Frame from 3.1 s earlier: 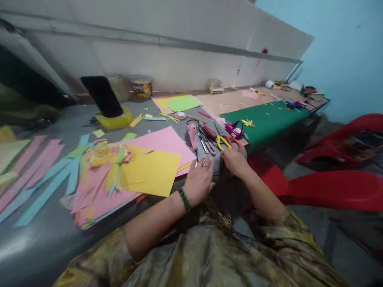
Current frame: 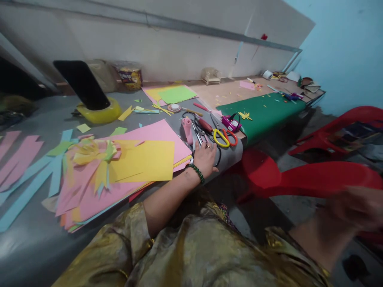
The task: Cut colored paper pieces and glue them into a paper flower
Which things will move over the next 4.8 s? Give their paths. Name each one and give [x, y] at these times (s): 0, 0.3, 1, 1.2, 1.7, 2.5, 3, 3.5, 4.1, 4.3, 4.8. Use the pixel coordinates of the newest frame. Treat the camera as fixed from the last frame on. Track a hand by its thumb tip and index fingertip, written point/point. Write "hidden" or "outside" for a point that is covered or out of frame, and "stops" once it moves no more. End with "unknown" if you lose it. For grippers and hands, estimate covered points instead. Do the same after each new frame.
left hand: [217, 170]/[215, 144] [216, 174]/[214, 145] [219, 171]/[216, 145] [226, 181]/[223, 153] [232, 189]/[232, 159] [219, 188]/[219, 186] [201, 184]/[199, 161] [194, 194]/[194, 172] [153, 217]/[159, 197] [105, 213]/[119, 204] [89, 183]/[92, 170]

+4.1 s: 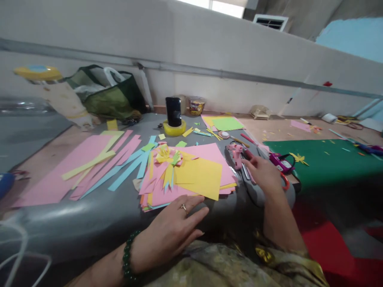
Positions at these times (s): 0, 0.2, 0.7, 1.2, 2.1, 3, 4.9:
small plain yellow paper: [200, 177] [200, 177] [200, 176] [201, 184] [203, 180] [193, 165] [206, 166]
multicolored paper flower: [168, 159] [168, 159] [168, 160] [174, 162] [178, 160] [151, 135] [182, 161]
yellow sheet with drawn circles: [209, 121] [209, 121] [209, 121] [209, 121] [209, 121] [209, 121] [219, 122]
left hand: [200, 229]/[208, 212] [175, 206]/[180, 203] [159, 177]/[162, 168] [173, 182]/[178, 187] [175, 158]/[172, 145] [147, 136]/[144, 130] [172, 153]/[173, 155]
right hand: [241, 160]/[247, 169] [246, 175]/[248, 178] [201, 184]/[202, 185] [202, 188]/[202, 190] [193, 220]/[188, 186] [199, 189]/[196, 171] [222, 127]/[223, 123]

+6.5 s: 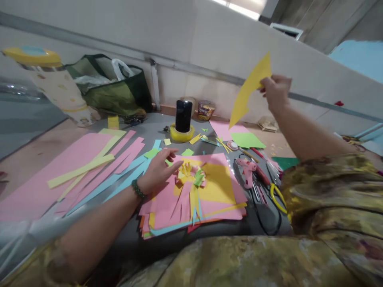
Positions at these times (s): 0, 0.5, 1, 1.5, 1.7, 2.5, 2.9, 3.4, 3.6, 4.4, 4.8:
yellow sheet with drawn circles: [250, 88] [182, 163] [179, 151] [177, 142] [183, 139] [214, 164] [175, 172] [177, 173] [181, 175] stops
small dark thread snips: hidden hidden hidden [302, 197] [289, 195] [241, 194] [213, 207] [209, 204] stops
left hand: [181, 160]/[179, 153] [169, 142]/[189, 161] unknown
right hand: [263, 83]/[255, 90] [191, 220]/[190, 210] [265, 194]/[261, 190] [292, 200]/[291, 203] [278, 207]/[265, 202] [223, 190]/[221, 195] [221, 216]/[199, 210] [216, 211]/[212, 220] stops

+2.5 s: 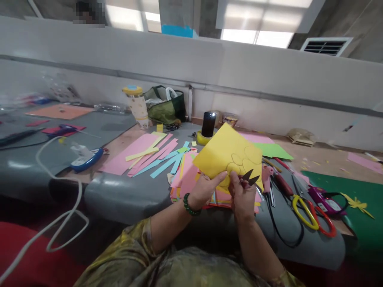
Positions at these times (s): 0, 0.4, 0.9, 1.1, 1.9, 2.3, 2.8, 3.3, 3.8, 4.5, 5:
yellow sheet with drawn circles: [229, 155] [200, 160] [202, 160] [203, 161] [204, 162] [204, 161] [203, 162] [203, 162] [206, 161] [211, 163] [213, 167]
small dark thread snips: [248, 179] [223, 183] [221, 181] [222, 181] [223, 181] [222, 181] [221, 182] [221, 183] [221, 185] [222, 187] [223, 188]
left hand: [232, 173]/[230, 163] [213, 169]/[210, 156] [219, 176]/[215, 164] [220, 177]/[216, 165] [222, 176]/[216, 162] [222, 177]/[217, 164] [221, 179]/[218, 170] [220, 180]/[218, 171] [222, 184]/[220, 173] [220, 192]/[219, 187] [219, 195]/[220, 188]
right hand: [232, 171]/[233, 181] [228, 185]/[213, 188] [224, 182]/[223, 198] [224, 181]/[224, 197] [225, 180]/[225, 197] [225, 182]/[225, 199] [224, 182]/[225, 200] [224, 182]/[225, 201] [224, 184]/[227, 204] [226, 186]/[229, 206] [226, 190]/[232, 210]

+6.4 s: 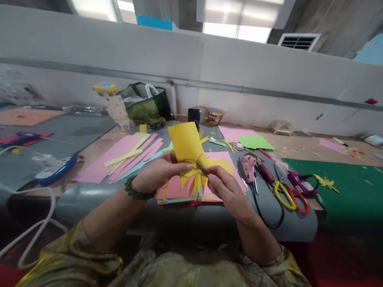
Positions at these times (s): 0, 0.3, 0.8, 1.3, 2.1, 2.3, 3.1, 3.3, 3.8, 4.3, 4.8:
yellow sheet with drawn circles: [189, 145] [190, 144] [191, 147] [193, 149] [200, 154] [202, 154] [206, 148] [214, 142] [225, 128] [235, 143] [235, 147]
small dark thread snips: [203, 170] [202, 170] [202, 170] [202, 171] [204, 177] [204, 177] [206, 168] [206, 160] [218, 145] [219, 151] [220, 154]
left hand: [198, 168]/[200, 163] [200, 171]/[202, 165] [199, 174]/[203, 168] [199, 175]/[204, 171] [201, 185]/[201, 182] [201, 185]/[201, 182] [208, 168]/[204, 170] [207, 163]/[202, 164] [217, 146]/[218, 141] [217, 154]/[215, 150] [216, 157]/[216, 154]
right hand: [207, 174]/[202, 176] [205, 174]/[201, 176] [204, 173]/[201, 175] [205, 175]/[203, 177] [206, 180]/[203, 182] [206, 180]/[203, 181] [210, 171]/[207, 174] [209, 164]/[206, 165] [222, 149]/[215, 152] [222, 154]/[214, 157] [223, 156]/[217, 163]

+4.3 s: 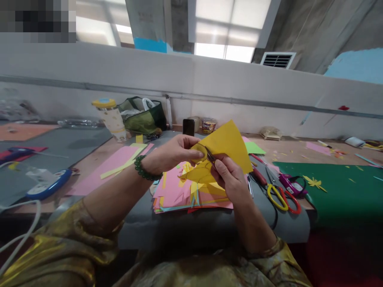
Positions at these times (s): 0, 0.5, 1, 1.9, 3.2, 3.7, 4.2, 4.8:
yellow sheet with drawn circles: [224, 149] [224, 152] [225, 158] [224, 167] [214, 176] [215, 175] [212, 172] [208, 157]
small dark thread snips: [211, 157] [212, 159] [213, 160] [214, 163] [210, 162] [206, 161] [202, 156] [241, 141]
left hand: [208, 160]/[207, 156] [208, 162]/[208, 160] [209, 165]/[212, 161] [209, 170]/[212, 166] [201, 169]/[209, 167] [196, 167]/[205, 169] [199, 166]/[195, 165] [189, 156]/[188, 151]
right hand: [213, 159]/[207, 163] [214, 161]/[210, 168] [214, 162]/[210, 166] [217, 165]/[210, 167] [211, 165]/[208, 167] [206, 163]/[205, 165] [196, 160]/[197, 160] [225, 154]/[236, 148]

